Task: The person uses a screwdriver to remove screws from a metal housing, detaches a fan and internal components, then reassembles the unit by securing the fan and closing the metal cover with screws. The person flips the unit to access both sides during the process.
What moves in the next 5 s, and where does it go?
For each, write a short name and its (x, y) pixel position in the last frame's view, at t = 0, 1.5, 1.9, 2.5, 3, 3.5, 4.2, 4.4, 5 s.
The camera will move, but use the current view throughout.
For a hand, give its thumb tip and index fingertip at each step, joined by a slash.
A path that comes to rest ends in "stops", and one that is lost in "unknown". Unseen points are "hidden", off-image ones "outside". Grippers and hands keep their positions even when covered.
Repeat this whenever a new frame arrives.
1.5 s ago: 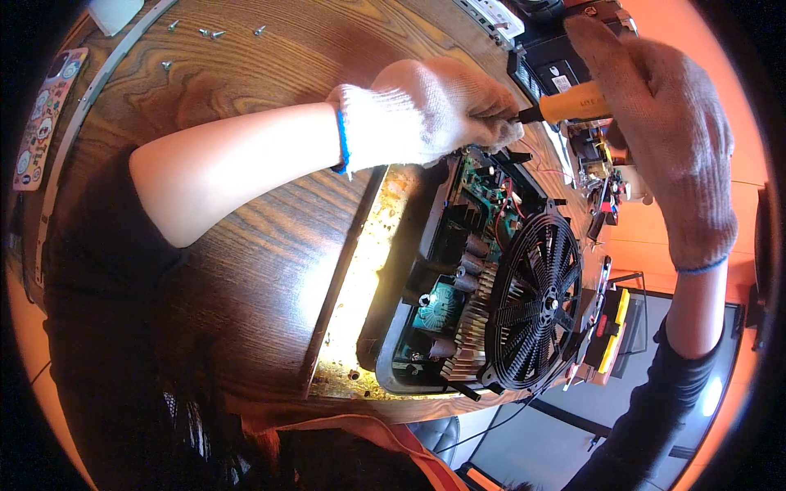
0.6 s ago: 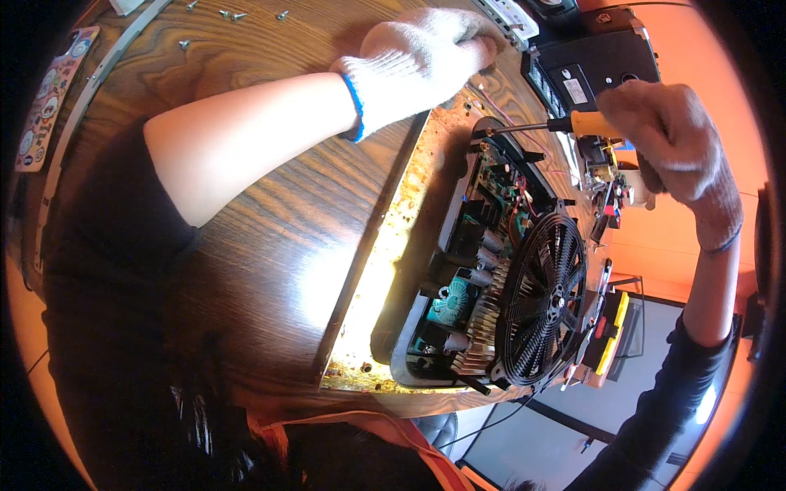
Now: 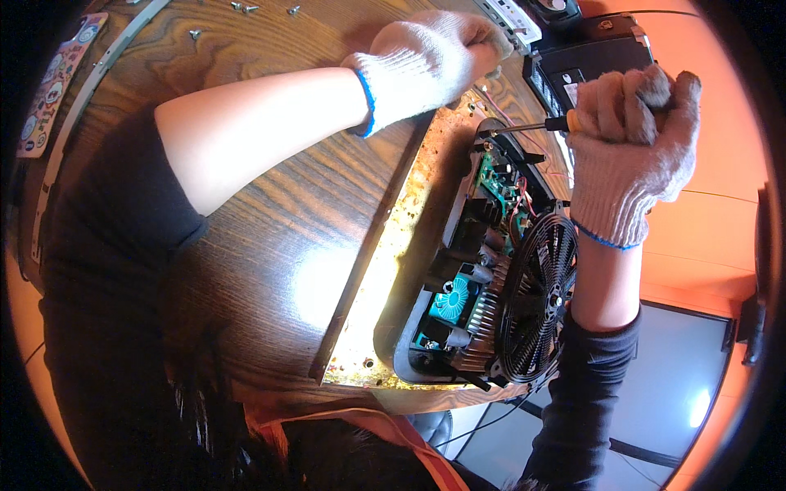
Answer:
yellow-handled screwdriver: (565, 123) (573, 122) (566, 136) (580, 126) (579, 124) (573, 110) (574, 117) (577, 118) (579, 136)
left hand: (497, 51)/(494, 43) (500, 50)/(496, 53) (504, 47)/(502, 52) (500, 50)/(495, 47) (503, 53)/(492, 47) (526, 50)/(513, 46) (503, 54)/(493, 54) (507, 54)/(497, 54) (507, 67)/(510, 61)
right hand: (687, 83)/(651, 102) (600, 85)/(598, 66) (590, 152)/(587, 90) (612, 91)/(595, 101) (595, 97)/(581, 61) (610, 106)/(589, 70) (614, 104)/(599, 84) (622, 116)/(611, 104) (596, 132)/(573, 102)

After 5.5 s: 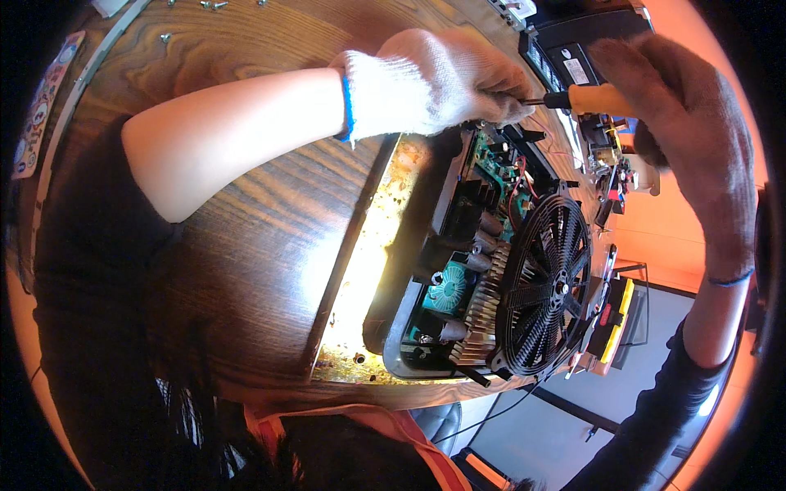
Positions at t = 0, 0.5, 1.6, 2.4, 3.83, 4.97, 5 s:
yellow-handled screwdriver: (574, 99) (572, 92) (571, 373) (579, 346) (577, 111) (560, 89) (562, 90)
left hand: (502, 114)/(518, 95) (465, 98)/(478, 94) outside outside (353, 22)/outside (345, 19)/outside (346, 18)/outside
right hand: (595, 65)/(588, 62) (621, 79)/(608, 54) (570, 363)/(588, 371) (577, 352)/(603, 342) (625, 64)/(628, 90) (620, 46)/(601, 77) (621, 46)/(601, 76)

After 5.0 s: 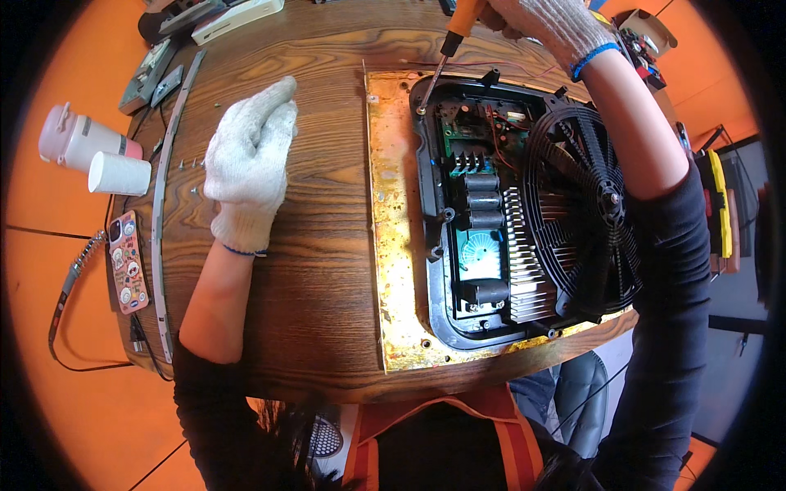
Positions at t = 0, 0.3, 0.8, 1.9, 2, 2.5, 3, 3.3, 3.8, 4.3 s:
yellow-handled screwdriver: (457, 32) (439, 41) (438, 48) (455, 42) (471, 40) (417, 63) (453, 36) (439, 56) (435, 54) (422, 43)
left hand: (289, 110)/(284, 85) (288, 112)/(283, 86) (291, 114)/(290, 87) (300, 112)/(299, 86) (300, 112)/(300, 86) (298, 116)/(299, 91) (302, 118)/(303, 90) stops
right hand: outside outside outside outside outside outside outside outside/(459, 24) outside outside

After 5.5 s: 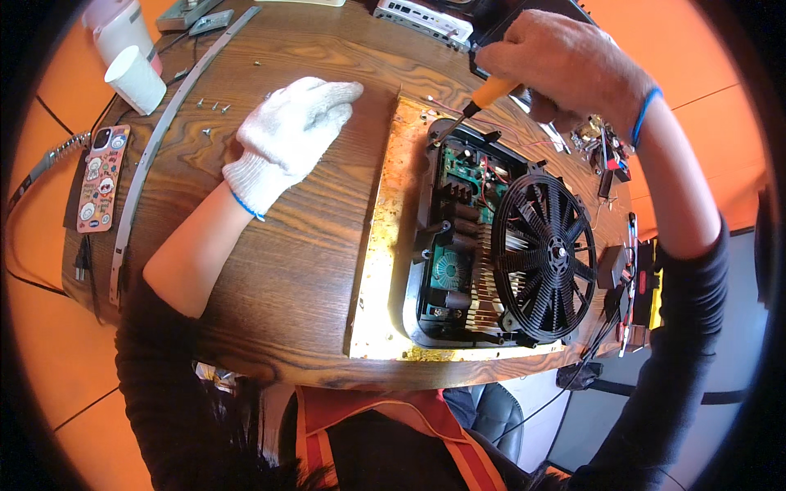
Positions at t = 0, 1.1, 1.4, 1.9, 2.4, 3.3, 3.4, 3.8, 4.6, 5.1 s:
yellow-handled screwdriver: (481, 98) (480, 106) (489, 100) (489, 105) (448, 97) (463, 92) (461, 96) (460, 95) (457, 92) (456, 102)
left hand: (343, 111)/(352, 90) (340, 110)/(352, 88) (342, 108)/(352, 85) (344, 112)/(356, 89) (449, 126)/(437, 120) (447, 128)/(444, 120) (445, 135)/(441, 125) (441, 126)/(421, 113) (442, 130)/(423, 130) (441, 128)/(424, 122)
right hand: (495, 50)/(521, 76) (549, 17)/(535, 47) (549, 4)/(532, 31) (554, 21)/(559, 71) outside/(435, 18) (456, 20)/(473, 37) (436, 28)/(458, 36) outside/(490, 3) (429, 23)/(443, 34) outside/(440, 22)

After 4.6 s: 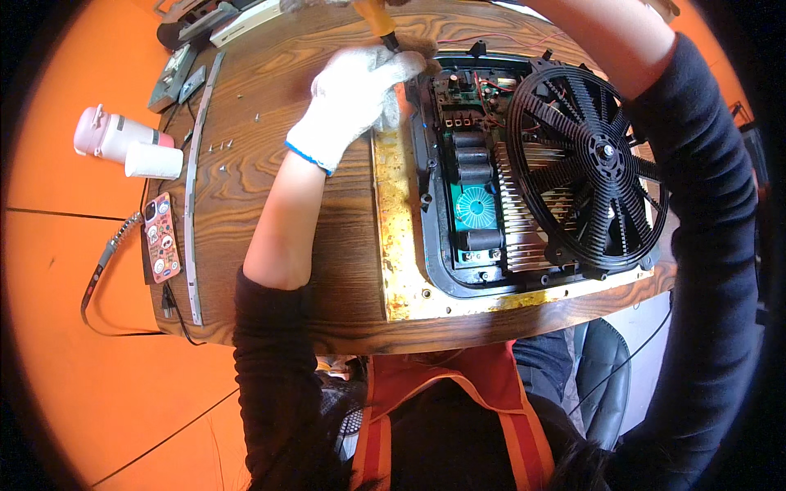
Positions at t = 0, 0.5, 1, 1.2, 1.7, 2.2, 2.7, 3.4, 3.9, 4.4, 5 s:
yellow-handled screwdriver: (384, 31) (392, 40) (394, 44) (382, 41) (394, 35) (404, 35) (398, 30) (424, 28) (395, 27) (416, 31) (403, 27)
left hand: (416, 69)/(407, 77) (416, 68)/(405, 69) (425, 70)/(407, 67) (414, 66)/(396, 68) (427, 72)/(419, 64) (423, 68)/(417, 58) (413, 70)/(407, 63) (416, 65)/(420, 59) (400, 80)/(421, 67) (423, 65)/(419, 60) (429, 64)/(409, 66)
right hand: outside outside outside outside/(284, 4) outside outside outside outside outside outside outside

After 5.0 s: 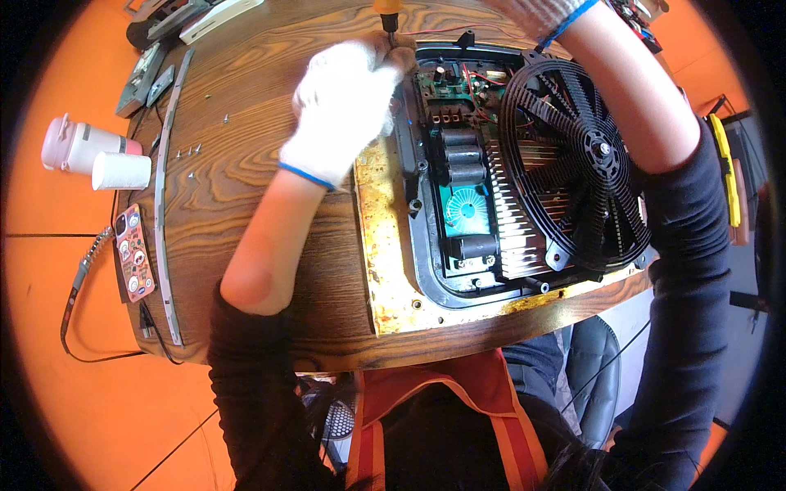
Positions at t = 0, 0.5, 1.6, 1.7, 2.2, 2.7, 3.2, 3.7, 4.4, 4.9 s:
yellow-handled screwdriver: (388, 14) (376, 13) (384, 7) (390, 6) (371, 23) (380, 17) (392, 14) stops
left hand: (414, 56)/(391, 58) (401, 38)/(395, 25) (395, 43)/(398, 33) (397, 48)/(402, 35) (397, 61)/(401, 50) (387, 62)/(394, 50) (388, 66)/(395, 54) (395, 39)/(404, 35) (394, 48)/(395, 45) (395, 53)/(393, 46)
right hand: outside outside outside outside outside outside (372, 0)/outside (399, 0)/outside stops

